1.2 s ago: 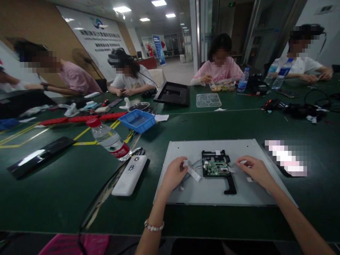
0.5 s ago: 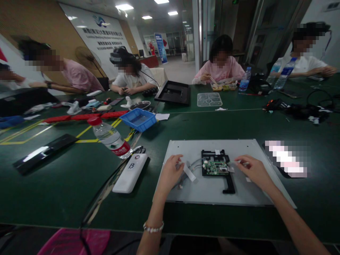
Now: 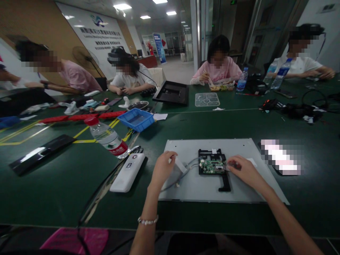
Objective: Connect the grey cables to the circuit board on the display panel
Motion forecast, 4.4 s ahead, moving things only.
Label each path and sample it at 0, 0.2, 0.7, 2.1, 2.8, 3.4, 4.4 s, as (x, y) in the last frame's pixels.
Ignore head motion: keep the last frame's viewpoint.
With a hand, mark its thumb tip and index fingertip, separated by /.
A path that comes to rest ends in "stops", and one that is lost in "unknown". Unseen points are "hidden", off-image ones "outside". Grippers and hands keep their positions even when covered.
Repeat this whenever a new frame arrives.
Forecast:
long white tape strip: (180, 165) (173, 162) hidden (173, 158) stops
short white tape piece: (227, 168) (228, 168) (239, 162) (236, 161) (236, 161) (236, 161) hidden
small white tape square: (214, 151) (214, 151) (214, 151) (227, 145) (227, 145) (227, 145) (215, 149)
left hand: (175, 157)/(179, 156) (174, 153)/(178, 153) (189, 147)/(192, 140) (201, 156)/(203, 150) (202, 163)/(202, 147) (201, 174)/(202, 147) (201, 173)/(202, 149)
right hand: (231, 167)/(227, 165) (230, 170)/(226, 165) (241, 160)/(242, 159) (230, 149)/(225, 145) (235, 146)/(232, 144) (231, 148)/(229, 146) (216, 149)/(212, 149)

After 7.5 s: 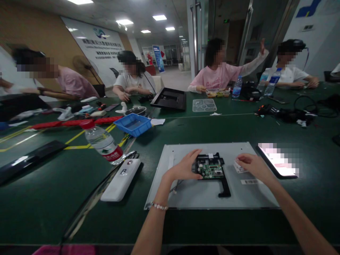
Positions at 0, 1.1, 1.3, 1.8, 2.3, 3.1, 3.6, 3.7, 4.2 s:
short white tape piece: (237, 164) (226, 168) (226, 169) (225, 170) stops
left hand: (201, 180)/(203, 150) (215, 171)/(221, 164) (216, 173)/(223, 166) (217, 176)/(222, 171) (219, 176)/(225, 169) (219, 177)/(226, 166) (219, 177)/(225, 167) (219, 177)/(225, 167) (218, 177)/(224, 171)
right hand: (238, 162)/(236, 161) (231, 167)/(229, 166) (230, 168)/(229, 167) (229, 169)/(226, 168) (230, 169)/(226, 167) (229, 169)/(228, 168) (229, 170)/(228, 170) (228, 169)/(228, 169) (226, 169)/(225, 170)

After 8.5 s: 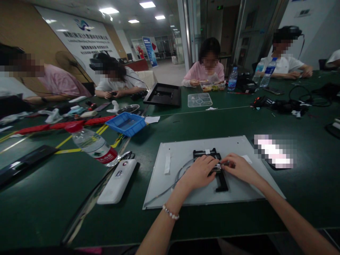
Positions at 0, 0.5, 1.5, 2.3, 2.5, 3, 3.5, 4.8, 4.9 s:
short white tape piece: (220, 166) (224, 164) hidden (233, 160) stops
small white tape square: (207, 152) (207, 152) (208, 152) (226, 149) stops
left hand: (216, 173)/(221, 163) (216, 173)/(222, 163) (192, 155)/(195, 149) (190, 156)/(193, 150) (189, 156)/(192, 150) (182, 153)/(184, 146) (169, 159)/(175, 153) (195, 152)/(200, 146) (200, 153)/(204, 146)
right hand: (223, 167)/(221, 165) (226, 163)/(225, 164) (214, 155)/(209, 152) (232, 150)/(225, 148) (232, 149)/(226, 147) (229, 152)/(225, 149) (231, 150)/(227, 148) stops

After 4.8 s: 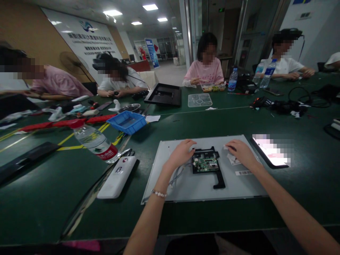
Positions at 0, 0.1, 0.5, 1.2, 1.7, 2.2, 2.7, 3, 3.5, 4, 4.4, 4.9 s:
short white tape piece: (230, 157) (230, 157) (230, 157) (230, 157) (230, 157) (230, 157) (230, 157) (230, 157) (231, 157) (226, 157) (220, 164) (221, 165)
small white tape square: (225, 147) (225, 147) (224, 147) (210, 145) (202, 150) (201, 150) (201, 149) stops
left hand: (193, 150)/(198, 143) (198, 151)/(202, 144) (198, 171)/(198, 145) unknown
right hand: (229, 148)/(225, 146) (229, 148)/(225, 147) (228, 151)/(224, 149) (211, 145)/(207, 145) (202, 150)/(199, 151) (201, 150)/(198, 150) (201, 150)/(198, 151) (208, 146)/(204, 145) (235, 159)/(231, 155) (230, 158)/(228, 158) (223, 163)/(221, 164) (222, 165)/(219, 162)

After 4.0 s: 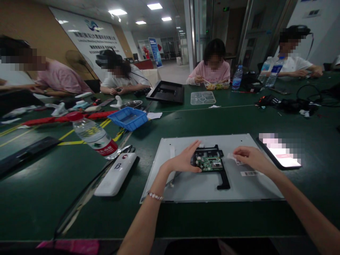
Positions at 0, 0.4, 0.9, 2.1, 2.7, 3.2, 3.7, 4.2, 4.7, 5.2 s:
long white tape strip: (172, 152) (172, 152) (172, 152) (172, 152) (174, 156) (174, 154) (182, 167) (184, 169) stops
short white tape piece: (231, 156) (225, 163) stops
left hand: (200, 173)/(201, 142) (217, 165)/(226, 158) (220, 169)/(226, 167) (215, 162)/(221, 151) (175, 150)/(177, 145) (175, 151)/(175, 151) (180, 158)/(181, 154) (184, 169)/(184, 167) stops
right hand: (235, 157)/(233, 157) (227, 162)/(225, 163) (226, 164)/(223, 161) (232, 156)/(228, 156) (231, 157)/(227, 158) (232, 156)/(228, 156) (229, 156)/(222, 152) (185, 201)/(182, 180) (190, 208)/(185, 186) (222, 162)/(216, 158)

